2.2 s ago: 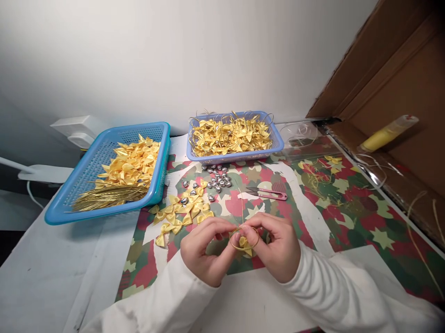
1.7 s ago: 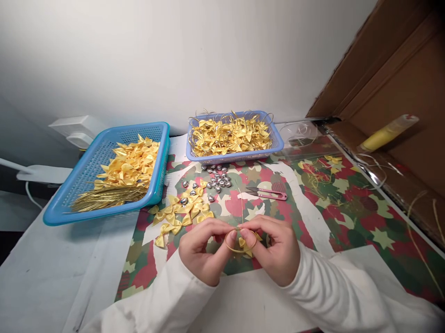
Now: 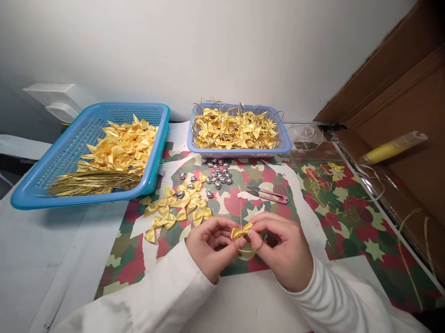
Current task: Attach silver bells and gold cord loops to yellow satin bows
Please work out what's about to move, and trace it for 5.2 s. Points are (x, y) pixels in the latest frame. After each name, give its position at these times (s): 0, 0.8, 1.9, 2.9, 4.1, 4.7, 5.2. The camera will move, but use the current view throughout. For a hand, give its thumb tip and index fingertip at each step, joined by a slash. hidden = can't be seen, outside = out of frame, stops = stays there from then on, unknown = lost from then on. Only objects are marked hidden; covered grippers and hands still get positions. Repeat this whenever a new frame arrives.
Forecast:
yellow satin bow with silver bell and gold cord loop: (241, 231) (240, 233) outside outside outside hidden hidden
left hand: (249, 240)/(238, 231) (241, 238)/(235, 241) outside unknown

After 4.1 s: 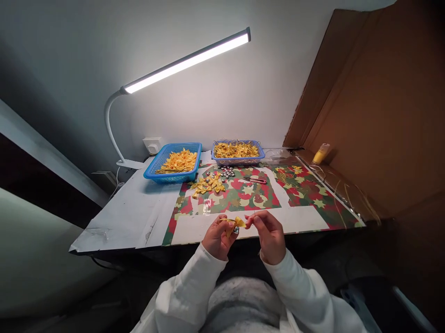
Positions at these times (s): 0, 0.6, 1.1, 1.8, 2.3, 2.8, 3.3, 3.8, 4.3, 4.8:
yellow satin bow with silver bell and gold cord loop: (238, 223) (241, 229) (241, 231) (245, 239) (246, 242) stops
right hand: (256, 217)/(252, 221) (252, 237)/(249, 240) (256, 240)/(251, 242) (261, 247)/(256, 248) (263, 251)/(257, 253) (261, 252)/(255, 254) (263, 253)/(257, 255) (261, 251)/(255, 256) stops

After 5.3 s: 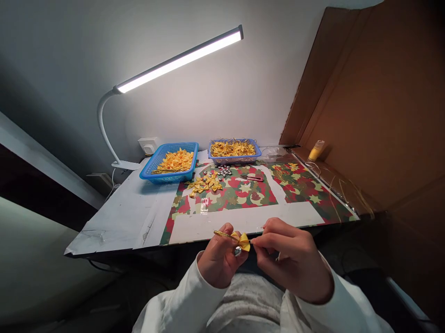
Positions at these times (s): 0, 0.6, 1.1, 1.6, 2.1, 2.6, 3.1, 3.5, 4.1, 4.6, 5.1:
right hand: (260, 249)/(254, 256) (261, 250)/(255, 256) (259, 249)/(253, 252) (259, 242)/(252, 249) (254, 242)/(251, 246) stops

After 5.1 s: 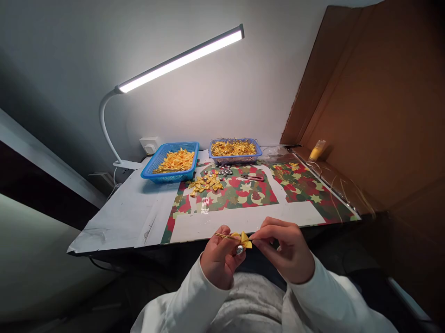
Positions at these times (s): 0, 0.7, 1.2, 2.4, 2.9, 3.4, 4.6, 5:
yellow satin bow with silver bell and gold cord loop: (243, 240) (245, 241) (246, 242) (232, 164) (233, 155) (233, 159) (229, 157) (231, 161)
left hand: (241, 238)/(225, 239) (244, 239)/(233, 240) (247, 236)/(227, 241) (231, 158)/(221, 168) (233, 148)/(225, 156) (234, 153)/(228, 156) (229, 158)/(225, 157) (232, 161)/(227, 160)
right hand: (256, 242)/(251, 244) (252, 242)/(249, 243) (250, 241)/(249, 242) (237, 164)/(237, 166) (240, 156)/(236, 157) (235, 159)/(235, 161) (233, 167)/(231, 164) (236, 161)/(233, 161)

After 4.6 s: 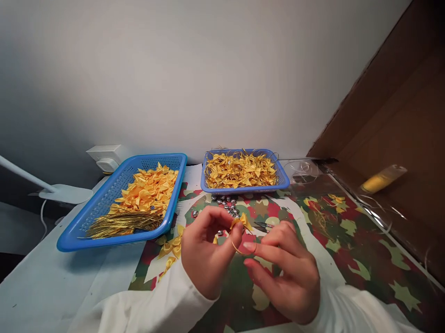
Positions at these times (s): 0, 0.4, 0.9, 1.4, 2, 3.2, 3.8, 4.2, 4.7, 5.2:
yellow satin bow with silver bell and gold cord loop: (243, 225) (247, 230) (247, 227) (247, 225) (246, 221) (240, 216) stops
left hand: (241, 225)/(233, 224) (248, 232)/(238, 231) (249, 228)/(232, 227) (252, 222)/(229, 214) (247, 219)/(227, 213) (238, 212)/(219, 213) (241, 213)/(219, 214) stops
right hand: (253, 253)/(248, 249) (258, 232)/(251, 232) (260, 230)/(255, 232) (262, 219)/(257, 223) (277, 214)/(271, 219) (270, 231)/(262, 234) (268, 222)/(261, 231) (262, 221)/(255, 233) stops

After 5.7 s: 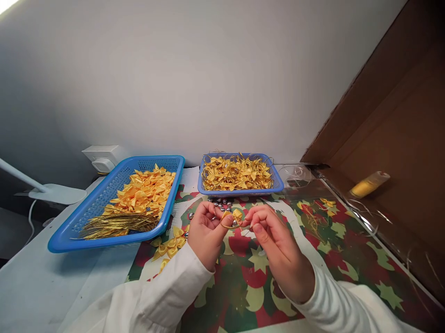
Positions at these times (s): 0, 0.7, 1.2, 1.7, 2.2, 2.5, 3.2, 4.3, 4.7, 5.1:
yellow satin bow with silver bell and gold cord loop: (236, 217) (236, 218) (236, 219) (237, 218) (236, 219) (237, 222) (239, 216) (242, 220) (241, 219) (244, 224)
left hand: (236, 214)/(215, 216) (236, 214)/(215, 216) (236, 215)/(216, 217) (236, 214)/(217, 216) (236, 220)/(216, 217) (237, 219)/(217, 218) (240, 223)/(236, 211) (239, 219)/(235, 215) (237, 220)/(233, 217) (241, 223)/(237, 220)
right hand: (257, 222)/(252, 234) (259, 224)/(253, 233) (254, 227)/(248, 237) (270, 223)/(261, 229) (283, 220)/(281, 222) (283, 220)/(285, 222) (258, 227)/(254, 228) (253, 232)/(251, 242) (251, 234)/(251, 245) (249, 234)/(248, 244)

